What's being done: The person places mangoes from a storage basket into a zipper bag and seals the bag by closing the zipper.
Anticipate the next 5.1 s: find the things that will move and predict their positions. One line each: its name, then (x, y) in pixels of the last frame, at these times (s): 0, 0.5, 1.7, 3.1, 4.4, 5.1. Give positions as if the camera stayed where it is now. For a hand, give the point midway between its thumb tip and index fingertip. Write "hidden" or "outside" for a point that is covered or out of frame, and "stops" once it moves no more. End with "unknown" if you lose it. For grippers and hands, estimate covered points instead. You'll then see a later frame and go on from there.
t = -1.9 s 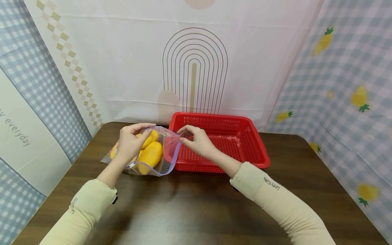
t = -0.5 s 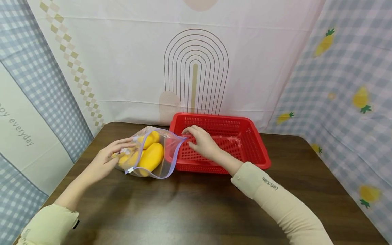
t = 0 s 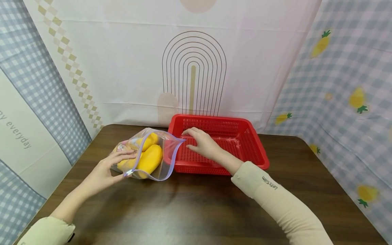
clear zipper bag of mangoes: (146, 154) (146, 154) (137, 139) (141, 137) (145, 163) (143, 165)
left hand: (134, 165) (132, 169) (96, 122) (103, 114) (133, 149) (125, 152)
right hand: (186, 141) (184, 144) (182, 116) (184, 113) (142, 143) (129, 151)

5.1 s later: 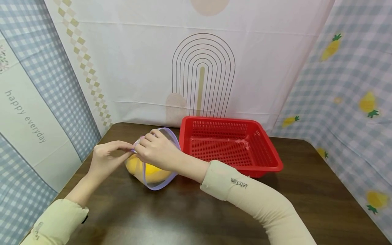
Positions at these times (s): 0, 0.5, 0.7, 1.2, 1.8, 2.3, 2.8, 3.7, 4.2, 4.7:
clear zipper bag of mangoes: (153, 162) (153, 158) (153, 157) (153, 157) (153, 155) (152, 155) (151, 155) (148, 153) (146, 152) (144, 150)
left hand: (137, 149) (136, 147) (137, 146) (136, 144) (131, 140) (125, 134) (119, 134) (113, 133) (108, 132) (105, 131)
right hand: (140, 148) (142, 143) (140, 142) (136, 139) (140, 138) (144, 138) (154, 138) (165, 140) (173, 141) (177, 140)

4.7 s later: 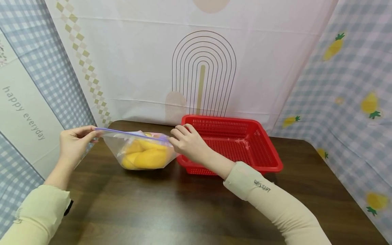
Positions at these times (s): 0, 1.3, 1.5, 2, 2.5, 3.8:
clear zipper bag of mangoes: (142, 148) (140, 144) (140, 146) (149, 120) (150, 141) hidden
left hand: (103, 129) (92, 115) (97, 111) (110, 112) (126, 126) unknown
right hand: (176, 139) (186, 126) (186, 119) (184, 120) (177, 163) unknown

